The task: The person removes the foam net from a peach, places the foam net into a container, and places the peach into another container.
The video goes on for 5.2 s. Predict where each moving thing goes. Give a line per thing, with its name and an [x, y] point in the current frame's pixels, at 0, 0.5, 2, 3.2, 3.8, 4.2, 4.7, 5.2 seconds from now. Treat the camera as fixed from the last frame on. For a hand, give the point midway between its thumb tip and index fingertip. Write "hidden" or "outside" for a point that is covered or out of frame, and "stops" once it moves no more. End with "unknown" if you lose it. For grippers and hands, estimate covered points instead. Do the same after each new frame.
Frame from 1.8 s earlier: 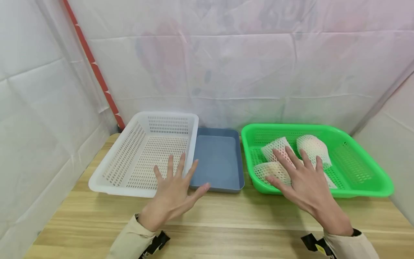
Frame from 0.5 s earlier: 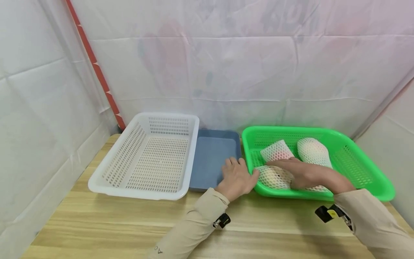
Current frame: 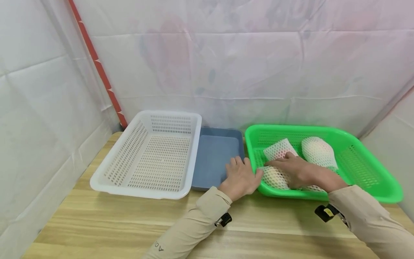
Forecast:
yellow peach: [278, 177] [279, 176] [278, 179] [267, 231] [267, 227] [262, 225] [251, 209] [248, 195]
white foam net: [276, 177] [276, 176] [273, 179] [266, 231] [265, 225] [258, 223] [246, 207] [244, 193]
left hand: [260, 171] [260, 172] [237, 178] [210, 205] [211, 206] [216, 206] [228, 198] [233, 193]
right hand: [287, 173] [290, 175] [286, 180] [278, 226] [278, 228] [266, 226] [258, 209] [252, 195]

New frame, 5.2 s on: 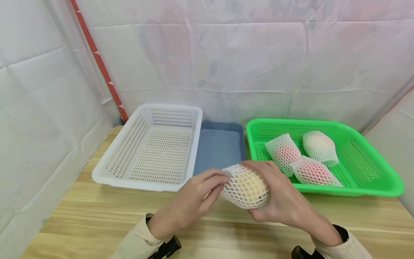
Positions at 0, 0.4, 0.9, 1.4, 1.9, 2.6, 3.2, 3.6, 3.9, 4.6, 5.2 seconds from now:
yellow peach: [249, 189] [244, 178] [228, 157] [222, 156] [217, 153] [216, 154] [214, 153] stops
white foam net: [245, 186] [241, 180] [229, 161] [226, 159] [226, 156] stops
left hand: [234, 187] [232, 183] [222, 161] [228, 164] [223, 160] [222, 160] [221, 157] [220, 156] stops
right hand: [252, 189] [250, 177] [243, 154] [236, 153] [242, 151] [249, 150] [252, 148] stops

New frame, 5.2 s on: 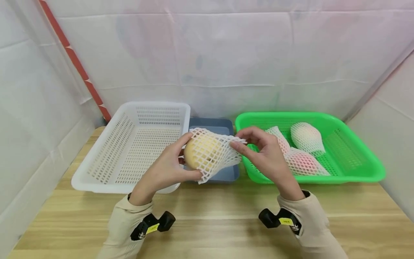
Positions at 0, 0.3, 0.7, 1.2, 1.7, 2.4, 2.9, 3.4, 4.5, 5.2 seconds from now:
yellow peach: [202, 153] [201, 153] [201, 154] [201, 154] [200, 154] [199, 153] [198, 153] [196, 152] [193, 151] [188, 149]
white foam net: [215, 153] [214, 154] [214, 155] [214, 155] [214, 155] [214, 153] [214, 153] [215, 151] [220, 149] [223, 147]
left hand: [207, 154] [205, 155] [205, 156] [205, 157] [204, 156] [203, 155] [202, 154] [200, 153] [203, 151] [198, 150]
right hand: [241, 143] [239, 144] [239, 145] [241, 145] [241, 144] [242, 144] [243, 144] [244, 144] [250, 140] [253, 137]

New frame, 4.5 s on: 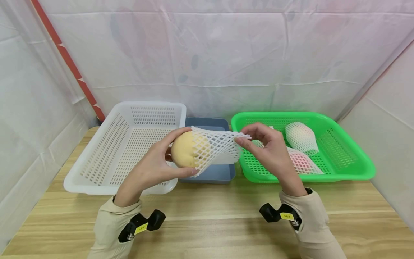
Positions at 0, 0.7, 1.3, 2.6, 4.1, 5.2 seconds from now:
yellow peach: [190, 150] [184, 148] [176, 145] [161, 155] [148, 156] [151, 157]
white foam net: [216, 148] [219, 147] [220, 142] [203, 160] [200, 171] [204, 162]
left hand: [200, 150] [195, 149] [185, 144] [169, 155] [157, 156] [160, 157]
right hand: [246, 139] [249, 136] [249, 136] [228, 165] [211, 171] [190, 173]

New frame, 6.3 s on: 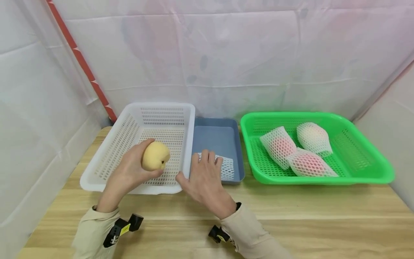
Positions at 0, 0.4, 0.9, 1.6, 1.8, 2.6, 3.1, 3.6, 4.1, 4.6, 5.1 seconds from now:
yellow peach: [155, 157] [161, 163] [163, 167] [158, 153] [164, 156] [167, 168] [169, 170] [168, 167] [170, 168] stops
left hand: [162, 157] [167, 164] [169, 169] [164, 156] [170, 159] [178, 163] [176, 154] [174, 161] [177, 162] [175, 155] [198, 146]
right hand: [194, 173] [193, 172] [192, 173] [192, 174] [193, 173] [192, 174] [191, 174] [190, 174] [190, 172] [192, 168] [229, 153]

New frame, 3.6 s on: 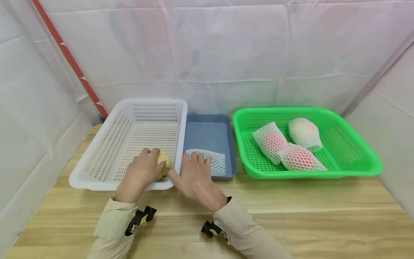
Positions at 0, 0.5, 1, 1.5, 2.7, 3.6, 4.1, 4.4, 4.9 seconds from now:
pink peach in foam net: [299, 159] [299, 159] [299, 159] [299, 159] [296, 156] [296, 157] [296, 156] [296, 153] [291, 149]
left hand: [166, 158] [170, 159] [167, 152] [190, 143] [251, 161] [251, 161] [252, 159] [252, 157] [233, 165]
right hand: [182, 171] [182, 169] [183, 164] [221, 149] [301, 161] [303, 162] [302, 161] [304, 156] [299, 150]

